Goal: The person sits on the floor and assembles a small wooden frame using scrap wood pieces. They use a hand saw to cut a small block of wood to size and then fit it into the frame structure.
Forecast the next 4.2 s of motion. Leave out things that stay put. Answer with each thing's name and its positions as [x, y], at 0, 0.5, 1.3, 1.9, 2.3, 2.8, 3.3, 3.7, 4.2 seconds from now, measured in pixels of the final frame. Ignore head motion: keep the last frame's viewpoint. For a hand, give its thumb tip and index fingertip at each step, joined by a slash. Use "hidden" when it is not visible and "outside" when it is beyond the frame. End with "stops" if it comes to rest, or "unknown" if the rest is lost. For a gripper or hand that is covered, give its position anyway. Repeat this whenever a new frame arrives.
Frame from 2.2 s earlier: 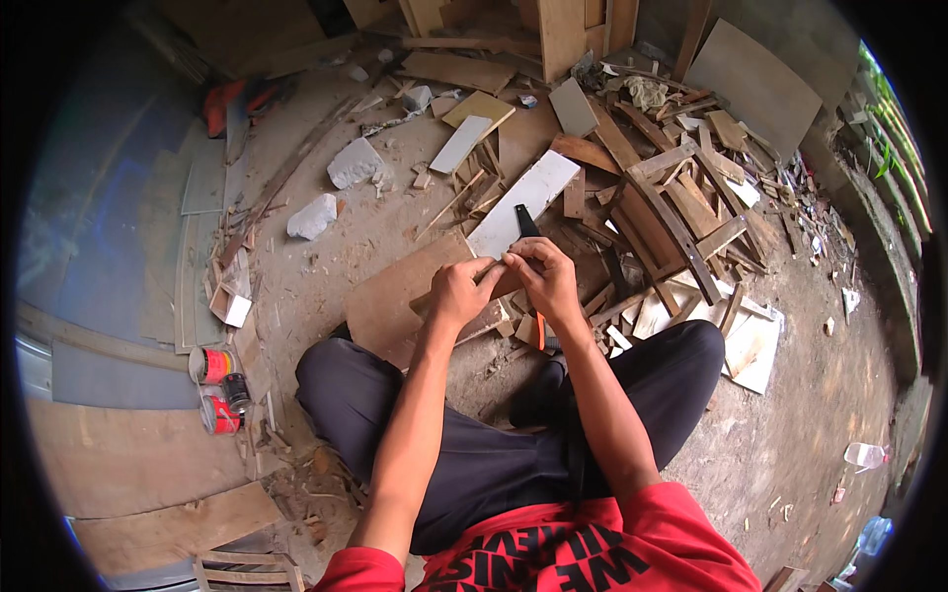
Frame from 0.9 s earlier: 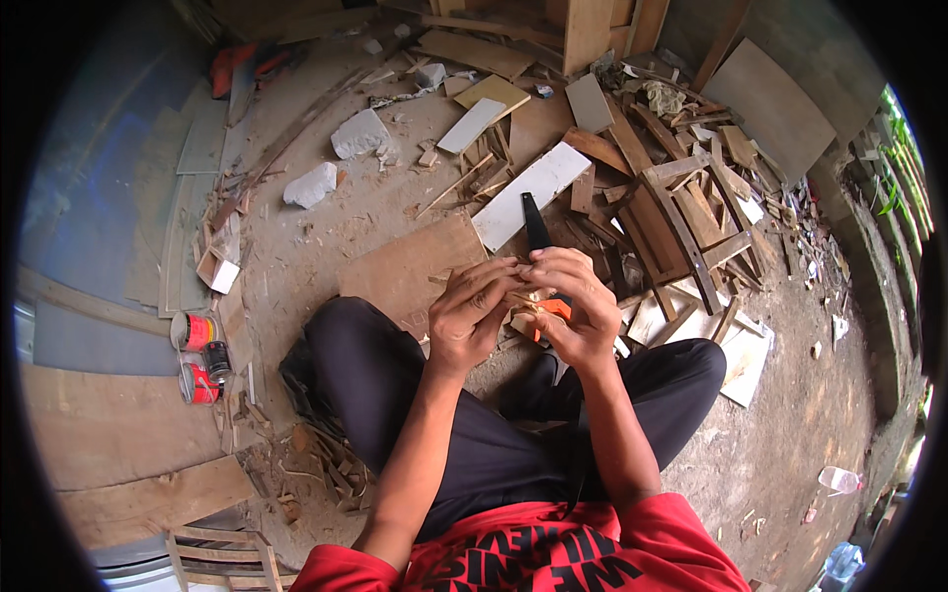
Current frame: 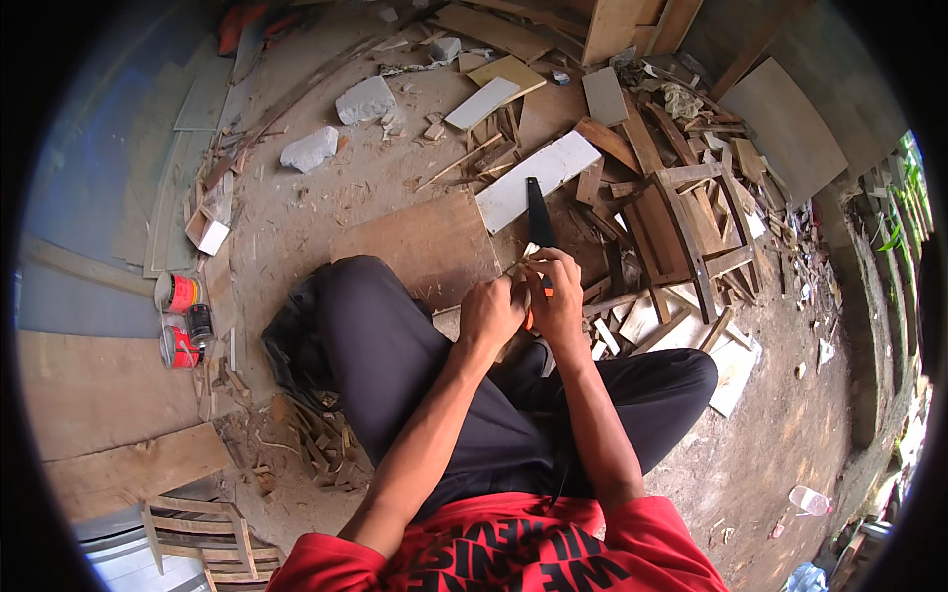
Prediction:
small flat wood block: [518, 284] [527, 287] [528, 273] [489, 202] [559, 281] [525, 297] [490, 332] [381, 286] [269, 285]
wooden stool-like frame with one white rail: [686, 237] [686, 237] [686, 237] [686, 237] [686, 237] [686, 237] [691, 230] [686, 201] [447, 118]
left hand: [527, 285]/[513, 291] [539, 289]/[541, 274] [529, 225]/[523, 259] [491, 112]/[490, 161] [554, 209]/[553, 242] [528, 248]/[534, 251] [500, 271]/[498, 273] [299, 231]/[356, 217] [192, 261]/[230, 222]
right hand: [531, 270]/[537, 262] [552, 260]/[559, 257] [530, 278]/[542, 283] [603, 313]/[627, 292] [579, 260]/[586, 243] [648, 248]/[658, 248] [660, 228]/[675, 228] [693, 195]/[701, 202] [450, 207]/[477, 170]

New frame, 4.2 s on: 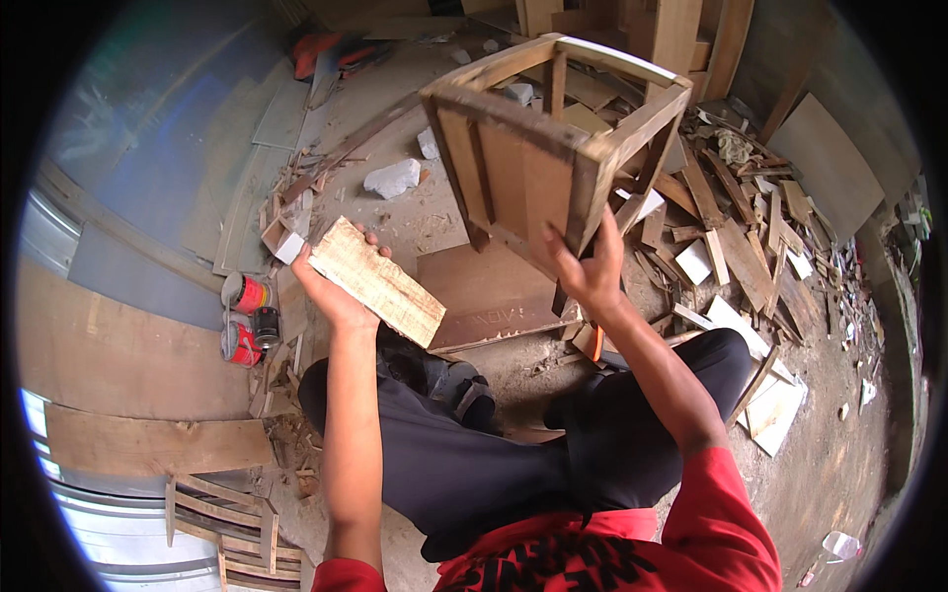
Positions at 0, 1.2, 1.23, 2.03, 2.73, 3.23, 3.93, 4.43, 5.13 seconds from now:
small flat wood block: [378, 281] [362, 244] [368, 247] [362, 277] [348, 316] [339, 311] [424, 388] [465, 341] [446, 320]
wooden stool-like frame with one white rail: [555, 155] [502, 209] [509, 213] [493, 214] [480, 228] [473, 235] [466, 230] stops
left hand: [305, 246]/[347, 219] [341, 189]/[372, 177] [348, 197]/[377, 187] [344, 204]/[358, 200] [365, 251]/[374, 223] [350, 267]/[361, 235] [437, 403]/[432, 342] [443, 332]/[432, 311] [426, 332]/[416, 309]
right hand: [551, 231]/[575, 202] [427, 312]/[451, 268] [425, 309]/[451, 265] [406, 283]/[424, 249] [510, 351]/[524, 341] [565, 315]/[575, 293] [462, 408]/[455, 347] [470, 377]/[473, 311] [471, 334]/[465, 319]

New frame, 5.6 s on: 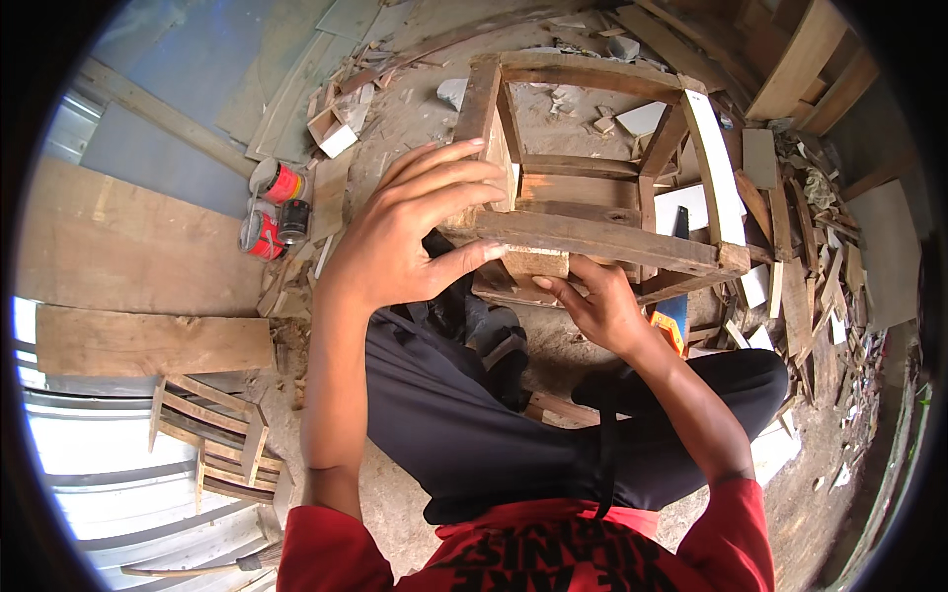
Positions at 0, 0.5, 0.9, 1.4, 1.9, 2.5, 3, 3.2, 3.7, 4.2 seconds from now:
left hand: [489, 245]/[493, 197] [501, 254]/[503, 215] [508, 262]/[509, 219] [519, 259]/[512, 222] [494, 242]/[513, 221] [513, 271]/[508, 229] [513, 274]/[510, 228] [510, 272]/[507, 227] stops

